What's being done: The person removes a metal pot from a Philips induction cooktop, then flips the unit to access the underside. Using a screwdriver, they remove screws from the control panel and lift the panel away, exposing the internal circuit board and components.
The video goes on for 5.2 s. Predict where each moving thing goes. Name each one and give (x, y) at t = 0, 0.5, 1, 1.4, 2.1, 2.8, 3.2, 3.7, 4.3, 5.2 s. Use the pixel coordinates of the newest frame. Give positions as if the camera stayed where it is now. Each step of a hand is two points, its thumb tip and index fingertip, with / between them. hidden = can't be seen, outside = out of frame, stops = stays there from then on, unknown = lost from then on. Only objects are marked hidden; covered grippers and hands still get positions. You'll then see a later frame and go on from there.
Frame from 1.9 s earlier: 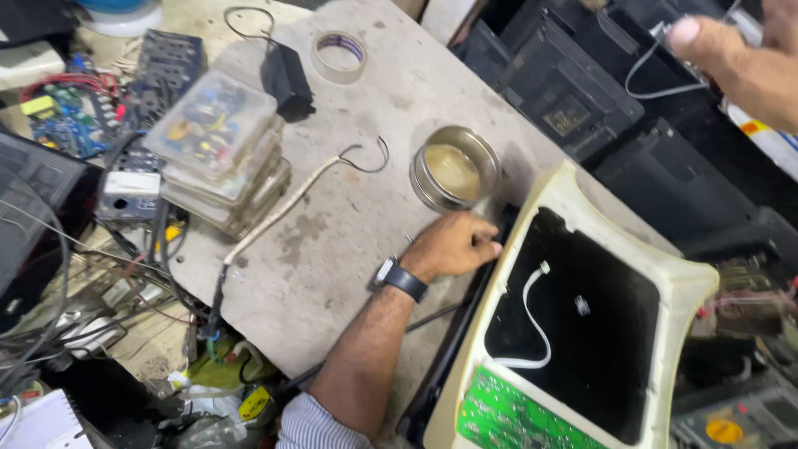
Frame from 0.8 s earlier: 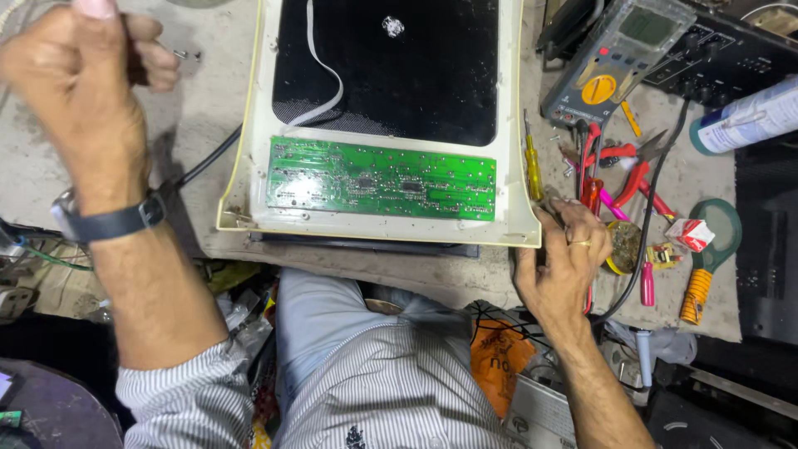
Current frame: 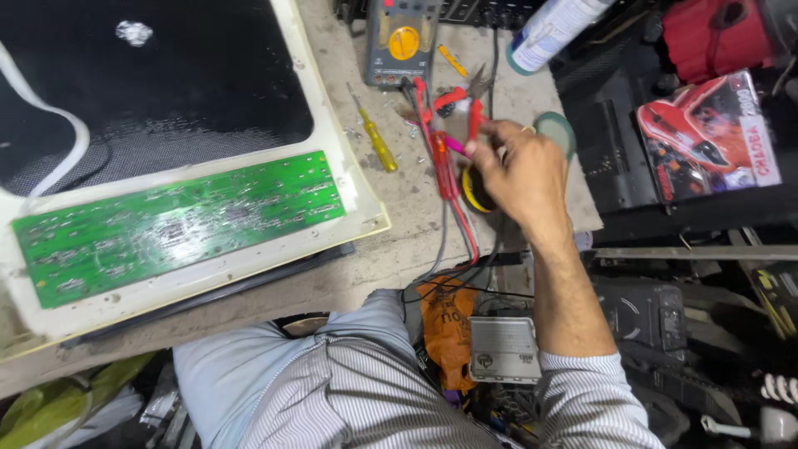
red-handled screwdriver: (445, 177) (519, 82) (324, 107) (184, 86) (116, 107) (45, 142) (164, 59) (205, 38) (186, 36) (306, 78)
right hand: (474, 148)/(490, 128) (547, 81)/(564, 62) (432, 18)/outside outside outside outside (138, 116)/(110, 31) (174, 105)/(153, 12) (167, 107)/(164, 79) (251, 141)/(273, 119)

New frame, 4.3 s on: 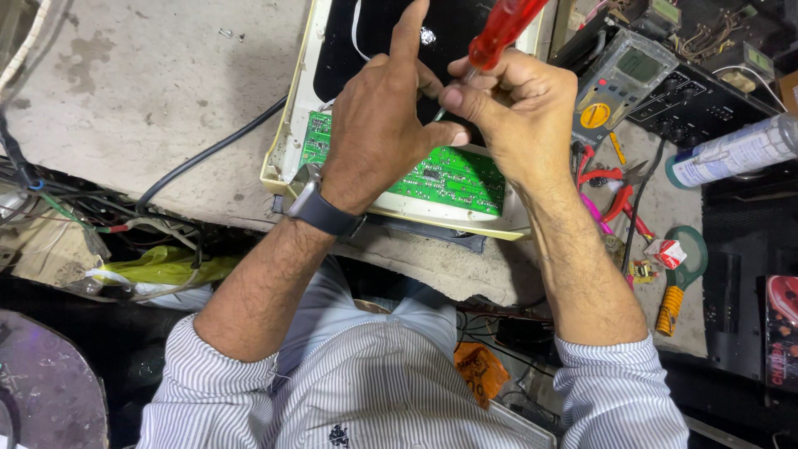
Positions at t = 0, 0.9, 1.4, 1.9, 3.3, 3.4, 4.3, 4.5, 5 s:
red-handled screwdriver: (486, 52) (578, 101) (523, 121) (485, 129) (484, 107) (486, 100) (628, 148) (630, 165) (621, 184)
left hand: (454, 120)/(422, 0) (379, 65)/(394, 33) (185, 53)/(187, 51) (254, 21)/(246, 25) (531, 156)/(504, 29) (487, 132)/(473, 37) (405, 195)/(397, 182) (412, 190)/(396, 188) (238, 76)/(231, 75)
right hand: (445, 89)/(454, 72) (506, 128)/(519, 121) (464, 150)/(479, 141) (437, 159)/(452, 153) (450, 164)/(455, 165) (446, 168)/(459, 156) (561, 165)/(581, 158) (568, 182)/(585, 179) (557, 193)/(574, 192)

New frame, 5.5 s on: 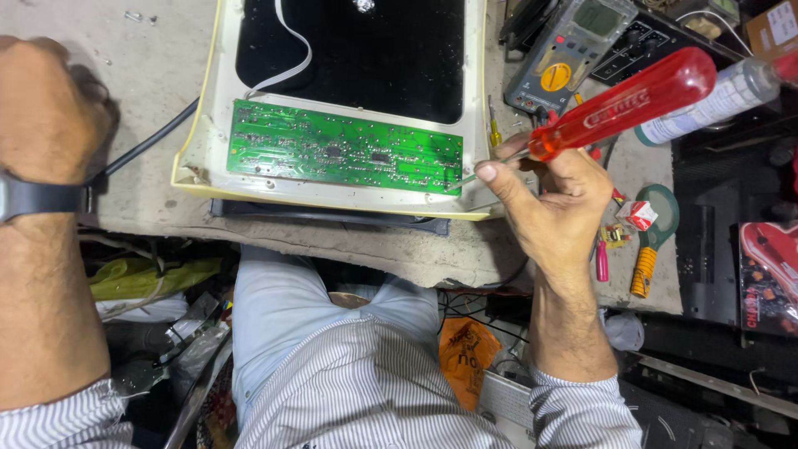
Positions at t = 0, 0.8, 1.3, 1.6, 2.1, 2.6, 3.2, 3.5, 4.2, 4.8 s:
red-handled screwdriver: (546, 142) (606, 88) (573, 114) (550, 114) (561, 110) (630, 114) (621, 88) (589, 78) (569, 73) (538, 72)
left hand: (100, 62)/(80, 42) (623, 131)/(658, 21) (597, 140)/outside (568, 133)/(595, 18) (560, 146)/(604, 28) (443, 174)/(448, 145) (360, 95)/(354, 101) (140, 49)/(116, 45) (92, 44)/(58, 28) outside
right hand: (484, 167)/(502, 162) (499, 162)/(506, 174) (505, 166)/(510, 160) (495, 163)/(508, 161) (497, 167)/(511, 150) (542, 139)/(563, 122) (541, 108)/(559, 97) (521, 104)/(535, 93) (498, 105)/(523, 108) (475, 89)/(493, 102)

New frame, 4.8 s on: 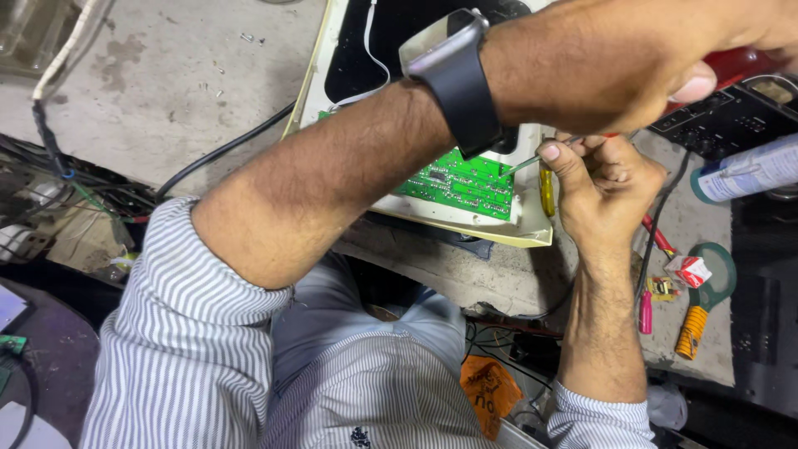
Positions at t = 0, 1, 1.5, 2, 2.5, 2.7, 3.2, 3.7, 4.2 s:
red-handled screwdriver: (608, 132) (591, 116) (605, 125) (601, 119) (608, 133) (638, 121) (765, 118) (635, 56) outside
left hand: (741, 81)/outside (697, 87)/(731, 25) (726, 63)/(761, 17) (721, 92)/(726, 58) unknown
right hand: (548, 139)/(562, 152) (540, 140)/(557, 121) (550, 140)/(564, 132) (537, 142)/(555, 127) (543, 139)/(558, 130) (559, 136)/(571, 127) (642, 122)/(683, 100) (537, 87)/(564, 77) (370, 45)/(388, 26)

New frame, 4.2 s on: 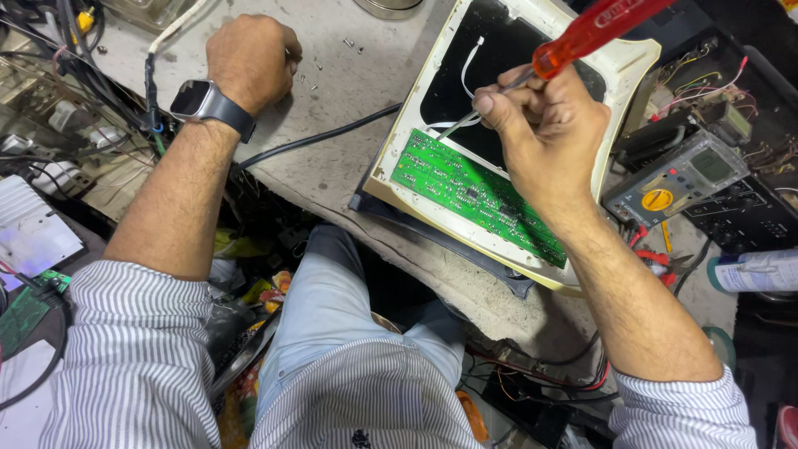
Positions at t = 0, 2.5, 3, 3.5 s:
red-handled screwdriver: (549, 60) (517, 44) (506, 44) (561, 44)
left hand: (297, 57)/(300, 46) (539, 81)/(497, 40) (538, 74)/(501, 44) (482, 87)/(476, 54)
right hand: (487, 96)/(507, 85) (449, 119)/(457, 106) (455, 104)/(461, 91) (482, 100)/(491, 97)

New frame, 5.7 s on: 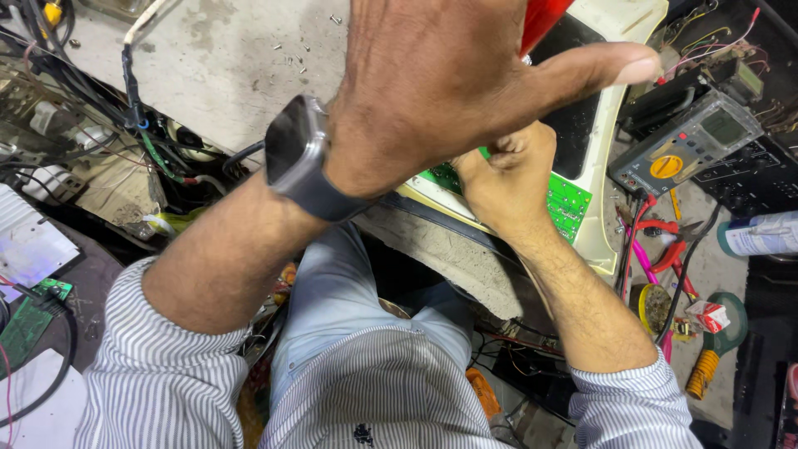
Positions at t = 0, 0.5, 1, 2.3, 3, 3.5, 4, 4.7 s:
red-handled screwdriver: (534, 31) (517, 45) (513, 59) (635, 68) outside (604, 210) (617, 215) (617, 215)
green circuit board with ribbon cable: (480, 178) (480, 178) (480, 178) (480, 178) (480, 178) (480, 178) (475, 176) (534, 117)
right hand: (443, 131)/(448, 133) (431, 137)/(445, 123) (439, 132)/(450, 120) (536, 101)/(551, 79) (728, 200)/(734, 198) (595, 237)/(609, 231) (582, 227)/(617, 188) (647, 180)/(632, 151)

